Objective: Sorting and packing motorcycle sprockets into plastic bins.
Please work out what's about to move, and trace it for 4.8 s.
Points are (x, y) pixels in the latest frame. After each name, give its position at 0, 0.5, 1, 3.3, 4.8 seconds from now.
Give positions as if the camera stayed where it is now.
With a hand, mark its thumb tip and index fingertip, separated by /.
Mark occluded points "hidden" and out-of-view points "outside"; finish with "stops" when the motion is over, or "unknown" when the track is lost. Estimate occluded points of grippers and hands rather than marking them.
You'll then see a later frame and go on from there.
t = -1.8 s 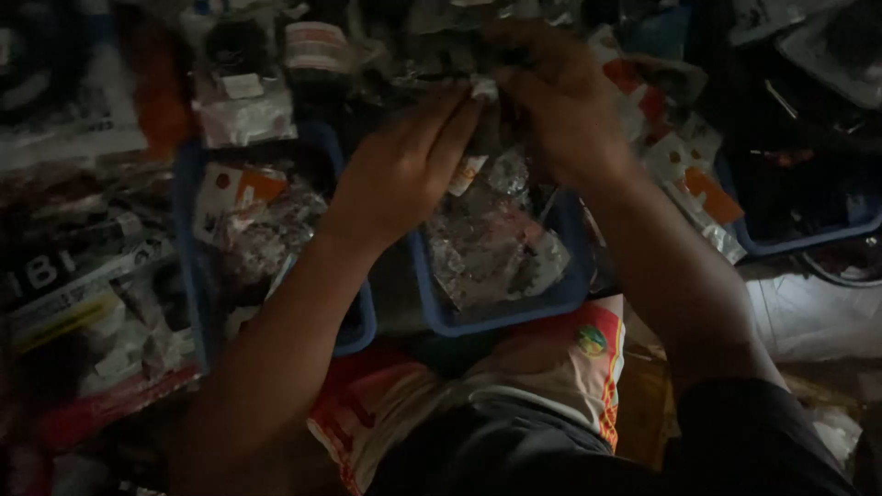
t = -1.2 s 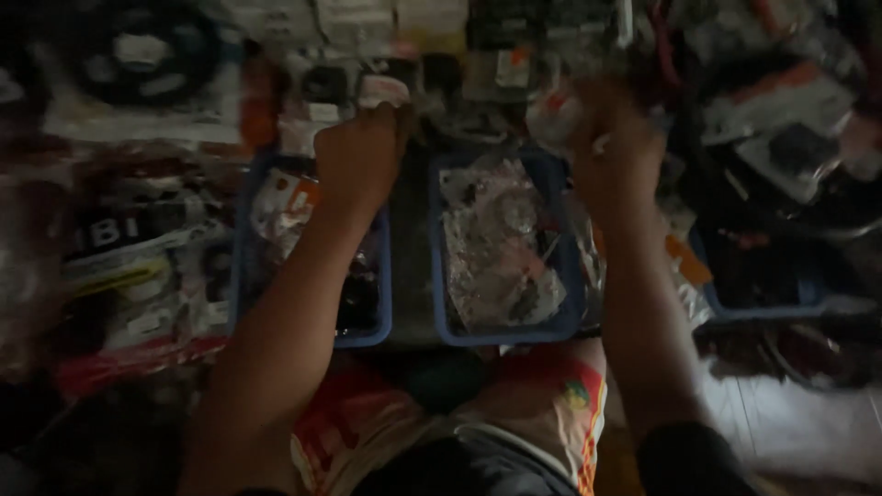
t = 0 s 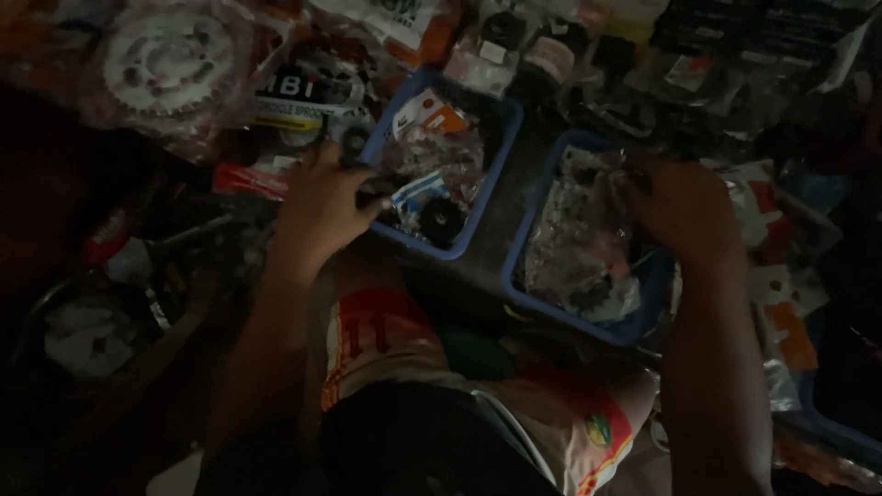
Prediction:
dark green wiping sponge: (369, 190) (412, 150) (465, 100) hidden (657, 133)
blue and white MBI sprocket packet: (420, 197) (423, 206) (504, 117) hidden (674, 155)
left hand: (378, 206)/(366, 175) (399, 205)/(384, 207) (466, 115)/(470, 83) (600, 119)/(611, 99) (622, 153)/(679, 102)
right hand: (623, 182)/(633, 171) (630, 184)/(641, 170) (638, 150)/(646, 154) (600, 193)/(609, 158) (714, 141)/(711, 125)

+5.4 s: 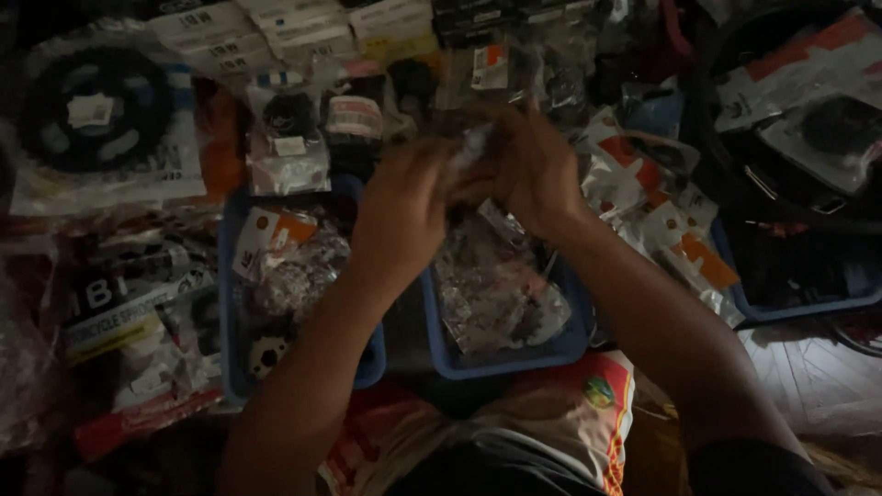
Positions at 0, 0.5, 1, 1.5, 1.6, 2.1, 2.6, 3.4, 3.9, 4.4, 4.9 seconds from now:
dark green wiping sponge: (421, 164) (398, 167) (441, 168) (447, 178) (446, 174) (442, 157) (389, 127) hidden hidden hidden hidden
blue and white MBI sprocket packet: (471, 158) (442, 154) (463, 161) (471, 175) (477, 199) (508, 172) (456, 200) hidden hidden hidden hidden
left hand: (447, 182)/(453, 143) (426, 161)/(403, 132) (423, 176)/(431, 111) (432, 177)/(462, 124) (453, 183)/(480, 136) (431, 171)/(433, 121) (371, 133)/(381, 94) (351, 147)/(349, 121) (388, 173)/(365, 175) (337, 270)/(312, 251) (342, 294)/(329, 288)
right hand: (535, 100)/(472, 103) (466, 150)/(471, 133) (481, 161)/(471, 160) (501, 162)/(475, 147) (494, 173)/(466, 159) (529, 137)/(514, 127) (472, 187)/(479, 182) (460, 186)/(464, 179) (468, 191)/(469, 171) (457, 230)/(452, 218) (461, 235)/(452, 225)

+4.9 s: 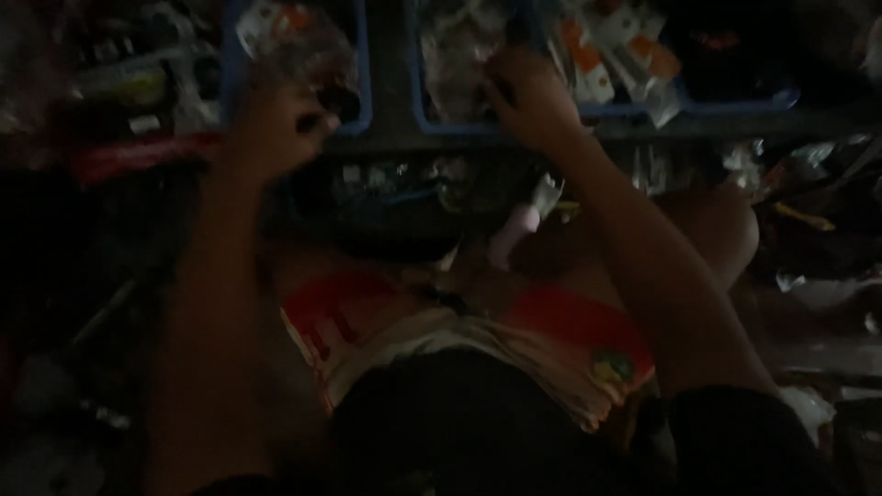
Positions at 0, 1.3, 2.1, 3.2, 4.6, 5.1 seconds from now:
small black sprocket: hidden hidden (344, 110) (344, 110) (522, 105) (535, 94)
left hand: (333, 122)/(320, 111) outside (568, 70)/(588, 32) (464, 85)/(477, 55) (486, 67)/outside (531, 29)/outside
right hand: (490, 87)/(482, 71) outside (560, 58)/(570, 36) (616, 24)/outside (522, 159)/(520, 127) (524, 121)/(549, 117)

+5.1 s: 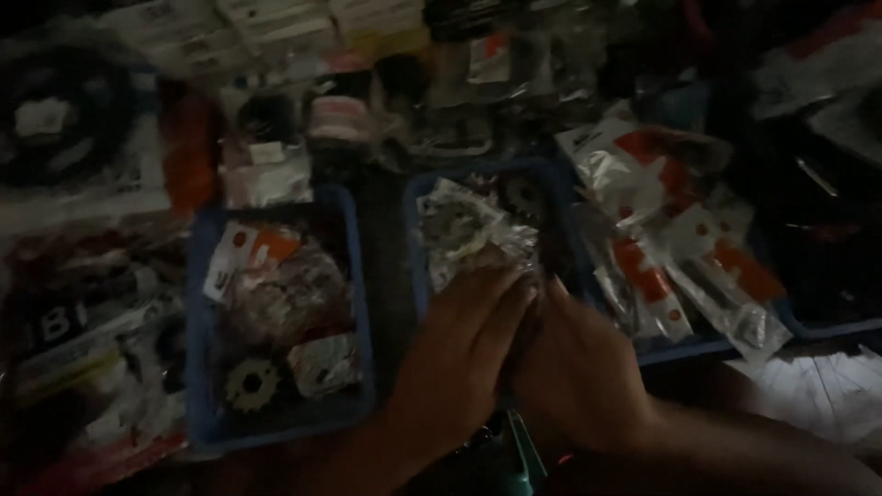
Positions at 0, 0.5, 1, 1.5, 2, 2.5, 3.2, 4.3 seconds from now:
small black sprocket: (526, 310) (536, 299) (525, 309) (513, 320) (510, 276) (573, 245) hidden hidden
sprocket in clear red-printed bag: (287, 300) (287, 300) (287, 300) (287, 300) (287, 300) (296, 296) (310, 291) (328, 294)
left hand: (517, 320)/(523, 279) (512, 324)/(532, 274) (512, 341)/(523, 305) (485, 328)/(481, 295) (522, 362)/(539, 321) (291, 301)/(293, 249) (301, 297)/(267, 260) (316, 322)/(306, 269)
right hand: (526, 349)/(550, 338) (547, 321)/(558, 296) (550, 317)/(551, 270) (515, 344)/(504, 329) (551, 329)/(541, 307) (583, 257)/(594, 209) (536, 276)/(541, 214) (535, 272)/(538, 212)

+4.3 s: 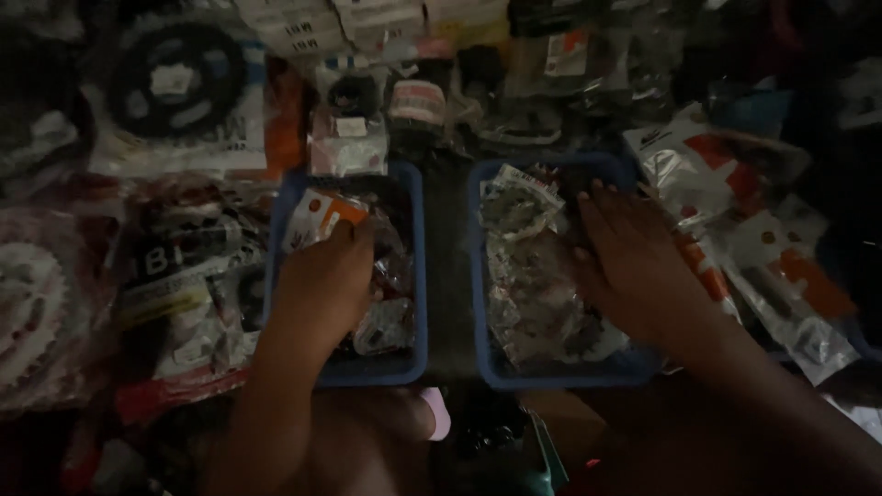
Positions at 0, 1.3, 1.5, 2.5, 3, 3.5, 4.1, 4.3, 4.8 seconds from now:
dark green wiping sponge: hidden (481, 219) hidden hidden hidden hidden (342, 253) (303, 206) (417, 263)
sprocket in clear red-printed bag: (379, 262) (560, 270) (543, 242) (588, 304) (569, 344) (674, 203) (562, 234) (595, 226) (595, 226)
sprocket in clear red-printed bag: hidden (379, 253) (379, 253) (379, 253) (379, 253) (379, 253) (373, 248) (338, 164) (488, 217)
left hand: (369, 282)/(363, 235) (520, 225)/(509, 188) (573, 299)/(583, 257) (554, 337)/(572, 288) (561, 327)/(600, 257) (383, 252)/(333, 213) (374, 264)/(347, 245) (321, 195)/(313, 193) (462, 240)/(445, 232)
right hand: (577, 251)/(585, 195) (615, 285)/(600, 294) (599, 266)/(557, 255) (634, 303)/(587, 254) (610, 356)/(582, 334) (733, 225)/(686, 245) (613, 286)/(616, 262) (641, 242)/(653, 237) (566, 303)/(531, 279)

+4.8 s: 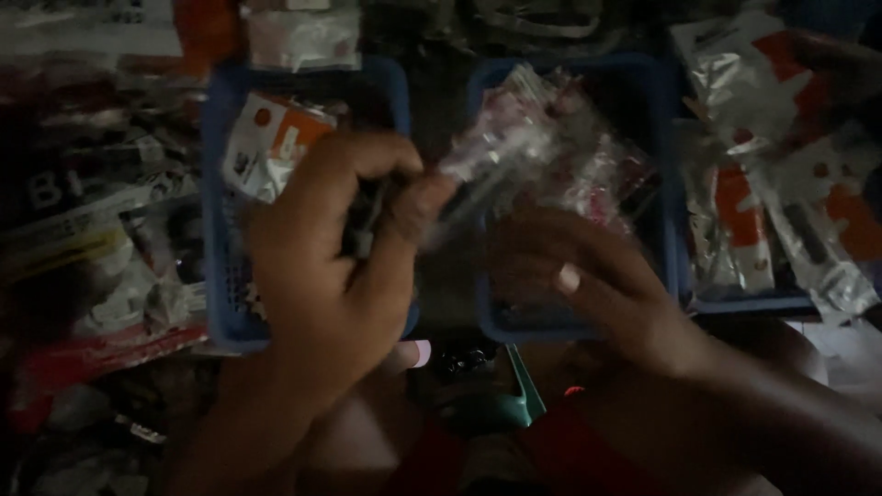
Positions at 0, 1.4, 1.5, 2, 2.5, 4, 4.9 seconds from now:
dark green wiping sponge: (375, 214) (564, 205) (571, 210) (561, 255) (549, 303) hidden (584, 199)
sprocket in clear red-printed bag: (482, 158) (586, 239) (598, 232) (595, 222) (612, 200) (572, 225) (572, 225)
sprocket packet with red and white label: (358, 273) (358, 273) (358, 273) (358, 273) (358, 273) (635, 234) (622, 238)
left hand: (438, 184)/(414, 172) (600, 237)/(572, 131) (605, 249)/(569, 136) (568, 276)/(582, 212) (538, 294)/(550, 250) (390, 212)/(366, 182) (574, 237)/(584, 158)
right hand: (557, 264)/(516, 231) (590, 235)/(556, 220) (588, 254)/(560, 251) (633, 195)/(577, 198) (668, 161)/(616, 163) (662, 205)/(676, 169) (686, 208)/(671, 214)

